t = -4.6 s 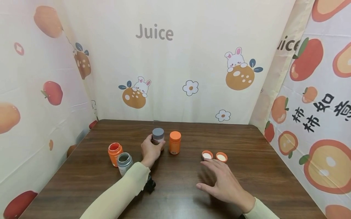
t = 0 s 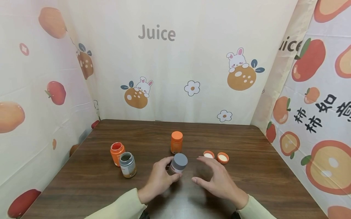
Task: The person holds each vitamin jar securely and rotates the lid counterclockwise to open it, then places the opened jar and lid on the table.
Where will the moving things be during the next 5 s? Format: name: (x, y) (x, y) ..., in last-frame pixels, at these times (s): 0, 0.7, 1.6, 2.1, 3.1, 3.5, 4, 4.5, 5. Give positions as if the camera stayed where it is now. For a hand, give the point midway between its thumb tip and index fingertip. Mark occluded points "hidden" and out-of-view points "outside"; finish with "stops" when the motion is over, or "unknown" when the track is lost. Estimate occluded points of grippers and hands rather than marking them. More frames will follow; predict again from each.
gray vitamin jar: (176, 167) (179, 170) (181, 173) stops
gray lid with orange inside: (180, 161) (184, 164) (188, 168) (189, 169) stops
left hand: (180, 168) (183, 171) (186, 176) (187, 178) (187, 178) stops
right hand: (195, 170) (193, 170) (190, 171) stops

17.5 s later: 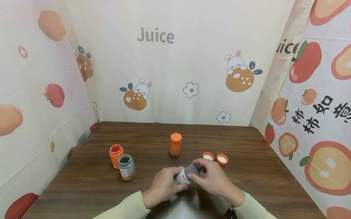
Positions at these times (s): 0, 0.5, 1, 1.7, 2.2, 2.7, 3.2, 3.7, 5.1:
gray lid with orange inside: (192, 170) (193, 171) (193, 172) (193, 170) (193, 169) (193, 170) (193, 171) (194, 170) (200, 169)
right hand: (189, 173) (190, 173) (192, 174) (191, 170) (191, 172) (190, 173) (190, 173) (191, 173) (198, 171)

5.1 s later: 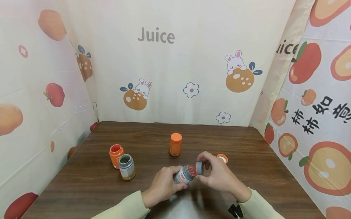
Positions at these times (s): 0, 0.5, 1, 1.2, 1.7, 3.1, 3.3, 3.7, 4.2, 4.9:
gray vitamin jar: (184, 175) (183, 174) (182, 173) (182, 172) (182, 172) (179, 170) (179, 170) (179, 170) (178, 170) (173, 166)
gray lid with orange inside: (200, 168) (202, 168) (207, 167) (208, 167) (213, 166) (223, 168) (223, 168) (224, 169) (226, 172) (226, 172)
left hand: (187, 180) (186, 179) (184, 177) (184, 177) (184, 176) (182, 174) (182, 174) (182, 174) (181, 174) (175, 169)
right hand: (198, 171) (201, 171) (205, 170) (206, 170) (211, 169) (224, 172) (225, 171) (226, 172) (226, 175) (227, 174)

